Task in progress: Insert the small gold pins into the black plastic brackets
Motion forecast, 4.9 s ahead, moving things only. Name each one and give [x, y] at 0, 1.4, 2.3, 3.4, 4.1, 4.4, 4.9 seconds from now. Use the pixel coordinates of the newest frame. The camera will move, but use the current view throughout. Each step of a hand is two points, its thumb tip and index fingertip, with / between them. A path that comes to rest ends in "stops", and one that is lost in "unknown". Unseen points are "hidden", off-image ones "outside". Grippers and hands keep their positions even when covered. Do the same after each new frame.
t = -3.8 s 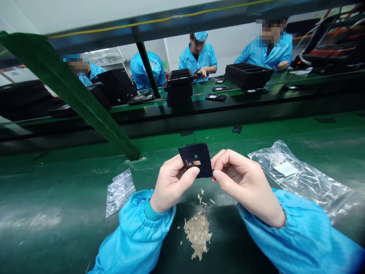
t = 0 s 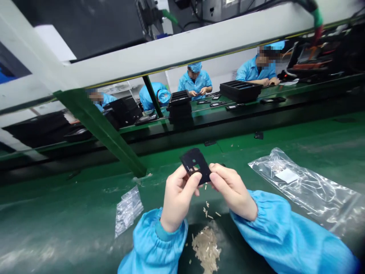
black plastic bracket: [196, 166] [204, 148] stops
left hand: [199, 172]/[202, 174] [189, 172]/[191, 170] [190, 177]/[192, 178] [187, 173]/[188, 176] [198, 169]/[199, 165] [203, 173]/[201, 177] [204, 171]/[201, 175]
right hand: [210, 174]/[213, 189] [193, 182]/[193, 181] [197, 185]/[196, 185] [198, 181]/[197, 182] [197, 170]/[200, 168] [205, 171]/[203, 169] [201, 171]/[201, 172]

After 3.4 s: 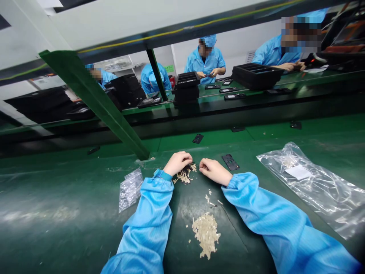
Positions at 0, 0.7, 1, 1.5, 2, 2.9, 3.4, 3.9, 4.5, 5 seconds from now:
small gold pin strip: hidden [204, 156] [209, 158] [208, 158] [209, 160] [206, 161] [213, 163] [209, 167] [204, 166] [200, 164]
left hand: [191, 161]/[192, 163] [204, 157]/[205, 154] [209, 162]/[207, 166] [212, 160]/[207, 163] [213, 162]/[205, 166] [204, 162]/[204, 168] unknown
right hand: [202, 169]/[201, 170] [204, 159]/[207, 157] [212, 160]/[210, 158] [207, 160]/[207, 160] [212, 159]/[213, 162] [210, 161]/[210, 166] [211, 167]/[214, 165] [210, 169]/[211, 171] [207, 167]/[208, 172] [209, 171]/[207, 175]

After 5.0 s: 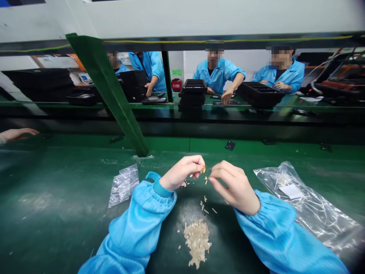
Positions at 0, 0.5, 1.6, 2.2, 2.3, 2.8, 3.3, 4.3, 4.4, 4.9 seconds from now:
black plastic bracket: hidden hidden [219, 178] [207, 160] [207, 161] [209, 164] [209, 162] [210, 164] stops
small gold pin strip: [204, 169] [211, 175] [214, 147] [223, 165] [223, 166] [223, 166] [221, 167] [223, 171] stops
left hand: [204, 169]/[200, 171] [210, 172]/[207, 177] [212, 175]/[216, 170] [209, 168]/[203, 165] [210, 171]/[204, 168] [212, 175]/[205, 172] [209, 173]/[203, 173] [208, 174]/[204, 172] stops
right hand: [212, 177]/[210, 181] [218, 171]/[216, 173] [218, 168]/[215, 148] [226, 166]/[228, 171] [226, 166]/[229, 173] [226, 168]/[228, 175] [224, 171]/[225, 176] [223, 166]/[227, 174] [224, 167]/[227, 174] [226, 171]/[229, 176]

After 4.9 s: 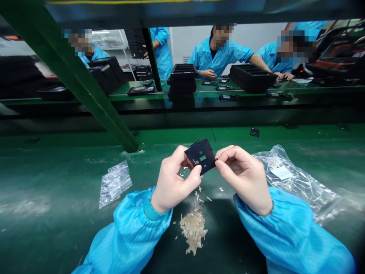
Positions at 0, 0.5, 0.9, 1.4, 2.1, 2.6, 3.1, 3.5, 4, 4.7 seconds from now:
black plastic bracket: [201, 156] [207, 157] [211, 160] [217, 163] hidden [208, 164] [202, 163] [198, 164] [198, 164] [193, 166]
small gold pin strip: [216, 161] [219, 169] [218, 176] [215, 183] hidden hidden hidden hidden hidden hidden
left hand: [199, 168]/[196, 163] [199, 165]/[196, 160] [196, 166]/[198, 160] [195, 168]/[195, 161] [210, 176]/[207, 162] [215, 174]/[210, 161] [213, 168]/[209, 159] [211, 168]/[209, 161] [212, 167]/[208, 161] [211, 167]/[207, 164]
right hand: [218, 161]/[221, 167] [221, 166]/[225, 174] [220, 172]/[225, 180] [218, 180]/[224, 187] [213, 180]/[222, 185] [217, 176]/[222, 184] [219, 171]/[218, 177] [220, 173]/[219, 179] [219, 173]/[217, 177] [214, 175]/[211, 169]

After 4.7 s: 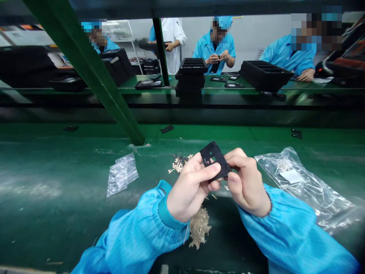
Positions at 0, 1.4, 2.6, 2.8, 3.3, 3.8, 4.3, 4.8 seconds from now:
black plastic bracket: [215, 161] [223, 155] [221, 160] [222, 139] [227, 126] [244, 129] stops
left hand: [223, 164]/[219, 161] [222, 165]/[215, 149] [225, 170]/[221, 153] [209, 153]/[206, 137] [192, 152]/[194, 153] [190, 154]/[191, 154] [195, 159]/[195, 159] [195, 155]/[196, 159]
right hand: [227, 172]/[224, 167] [229, 168]/[227, 173] [232, 178]/[233, 181] [223, 153]/[227, 155] [231, 132]/[232, 132] [197, 158]/[197, 158] [201, 157]/[199, 160] [202, 156]/[202, 158]

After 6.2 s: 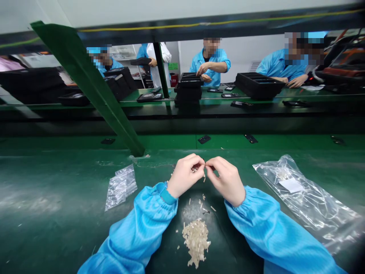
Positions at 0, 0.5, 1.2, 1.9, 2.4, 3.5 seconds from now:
right hand: [209, 166]/[206, 170] [208, 166]/[206, 171] [210, 167]/[207, 173] [208, 170]/[208, 173] [208, 170]/[207, 175] [216, 173]/[208, 176]

